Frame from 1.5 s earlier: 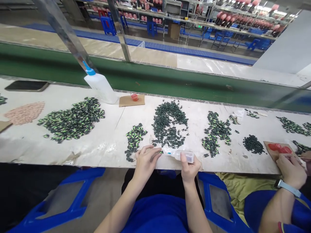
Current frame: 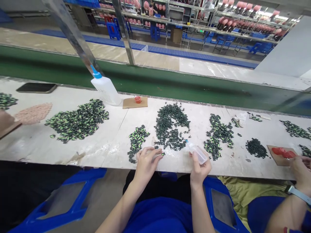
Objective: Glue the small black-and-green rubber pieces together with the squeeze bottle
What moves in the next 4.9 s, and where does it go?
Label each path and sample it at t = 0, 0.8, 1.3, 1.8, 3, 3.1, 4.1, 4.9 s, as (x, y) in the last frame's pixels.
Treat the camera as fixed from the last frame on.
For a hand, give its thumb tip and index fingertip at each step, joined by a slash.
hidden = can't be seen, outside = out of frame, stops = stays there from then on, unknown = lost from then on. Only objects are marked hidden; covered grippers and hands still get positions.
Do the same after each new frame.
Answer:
small clear squeeze bottle with blue tip: (197, 152) (203, 148) (203, 148) (203, 148) (203, 148) (203, 148) (203, 148) (203, 152)
black-and-green rubber piece: (163, 154) (164, 154) (163, 154) (167, 153) (172, 157) (172, 157) (187, 158) hidden
left hand: (160, 154)/(162, 152) (164, 146)/(166, 149) (162, 154)/(164, 153) (164, 154)/(167, 154) (168, 157)/(171, 147) (166, 155)/(173, 146) (159, 151)/(160, 138) (158, 147)/(165, 146)
right hand: (194, 152)/(197, 149) (187, 155)/(191, 152) (170, 152)/(169, 152) (169, 153)/(169, 154) (174, 160)/(175, 150) (174, 160)/(175, 149) (187, 160)/(190, 154) (196, 152)/(202, 150)

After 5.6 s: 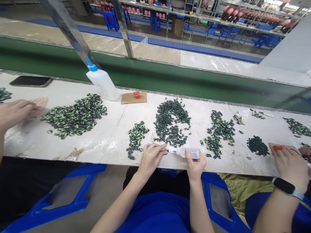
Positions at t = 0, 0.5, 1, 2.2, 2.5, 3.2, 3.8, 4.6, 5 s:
small clear squeeze bottle with blue tip: (188, 153) (183, 152) (183, 153) (184, 156) (185, 155) (199, 144) stops
left hand: (165, 150)/(167, 147) (166, 150)/(166, 151) (166, 150)/(166, 151) (166, 151)/(168, 149) (166, 150)/(168, 150) (155, 138)/(159, 138) (171, 153)/(171, 153) (165, 151)/(169, 151) (169, 154)/(169, 150)
right hand: (186, 150)/(187, 155) (179, 149)/(181, 155) (179, 149)/(181, 156) (181, 154)/(182, 156) (182, 152)/(183, 154) (193, 144)/(209, 141) (171, 153)/(167, 154) (171, 151)/(170, 152) (172, 155)/(172, 156)

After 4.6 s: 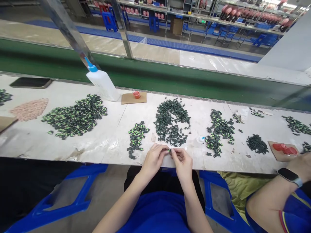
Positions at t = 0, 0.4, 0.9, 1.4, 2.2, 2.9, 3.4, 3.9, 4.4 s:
small clear squeeze bottle with blue tip: (199, 141) (199, 141) (199, 141) (199, 141) (199, 141) (204, 145) (200, 148) (190, 151) (184, 153)
black-and-green rubber piece: (170, 151) (170, 151) (174, 155) (175, 157) hidden hidden hidden hidden hidden
left hand: (166, 150)/(169, 150) (170, 153)/(169, 149) (169, 154)/(175, 155) (170, 157)/(176, 158) (144, 144)/(145, 132) (149, 141)/(152, 137) (157, 153)/(162, 155) (160, 152)/(163, 156) (166, 152)/(167, 148)
right hand: (172, 150)/(171, 151) (173, 154)/(172, 155) (175, 159)/(176, 149) (174, 159)/(178, 150) (213, 143)/(218, 138) (195, 144)/(204, 144) (199, 150)/(200, 146) (191, 148)/(190, 150) (182, 150)/(183, 151)

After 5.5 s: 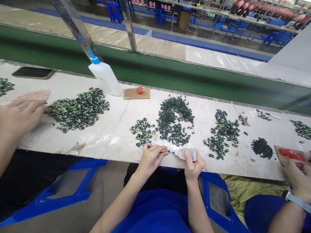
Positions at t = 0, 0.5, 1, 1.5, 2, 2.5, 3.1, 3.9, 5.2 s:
small clear squeeze bottle with blue tip: (187, 154) (203, 140) (204, 142) (204, 142) (204, 142) (204, 142) (204, 142) (204, 142) (203, 151)
black-and-green rubber piece: (169, 151) (168, 151) (167, 146) (167, 146) (169, 148) (172, 149) (175, 151) (175, 158) hidden
left hand: (167, 151)/(168, 150) (166, 151)/(168, 152) (163, 146)/(166, 146) (164, 147)/(167, 145) (166, 148)/(171, 148) (170, 151)/(174, 150) (170, 150)/(176, 151) (169, 157)/(176, 154) (168, 149)/(170, 152)
right hand: (186, 151)/(184, 154) (196, 139)/(209, 141) (181, 146)/(180, 146) (180, 146)/(176, 147) (173, 148)/(169, 148) (173, 152)/(173, 151) (176, 153)/(181, 146) (176, 160)/(178, 155) (199, 153)/(202, 150)

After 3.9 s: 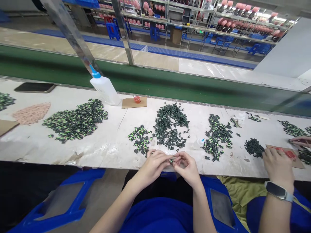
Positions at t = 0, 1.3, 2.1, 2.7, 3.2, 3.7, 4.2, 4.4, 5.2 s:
small clear squeeze bottle with blue tip: (199, 144) (198, 152) (181, 153) (181, 154) (199, 147) (197, 144) (197, 140) stops
left hand: (166, 161)/(173, 157) (165, 154)/(167, 156) (162, 153)/(164, 154) (162, 153)/(164, 154) (161, 154)/(164, 154) (164, 154)/(165, 155) (161, 153)/(163, 153) (161, 154)/(164, 155) (162, 153)/(167, 153)
right hand: (173, 163)/(174, 158) (194, 154)/(197, 152) (180, 151)/(182, 160) (180, 150)/(182, 160) (196, 149)/(201, 148) (190, 143)/(201, 139) (174, 151)/(177, 149) (177, 147)/(175, 149) (170, 154)/(166, 152)

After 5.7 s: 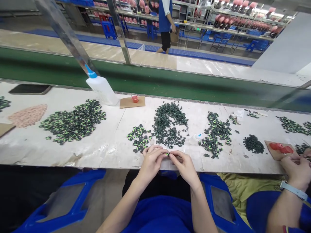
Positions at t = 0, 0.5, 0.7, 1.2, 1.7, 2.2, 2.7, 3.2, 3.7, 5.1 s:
small clear squeeze bottle with blue tip: (195, 138) (195, 138) (195, 138) (195, 138) (196, 142) (188, 150) (181, 153) (181, 153) (182, 153) (197, 140)
black-and-green rubber piece: (167, 154) (171, 157) (172, 158) hidden hidden hidden hidden hidden hidden hidden
black-and-green rubber piece: hidden hidden hidden (150, 158) (157, 155) (165, 153) (165, 152) (165, 152) (165, 152) (163, 151)
left hand: (163, 153)/(169, 154) (164, 155)/(172, 156) (167, 157)/(173, 157) (146, 157)/(149, 155) (161, 154)/(164, 155) (162, 153)/(165, 151) (163, 152)/(165, 149) (163, 152)/(163, 151) (163, 152)/(163, 151) (159, 150)/(162, 151)
right hand: (170, 154)/(166, 156) (171, 158)/(172, 161) (171, 159)/(171, 161) (201, 144)/(215, 138) (189, 144)/(196, 141) (188, 150)/(187, 151) (180, 150)/(182, 159) (181, 149)/(184, 160) (181, 150)/(183, 159) (173, 145)/(173, 146)

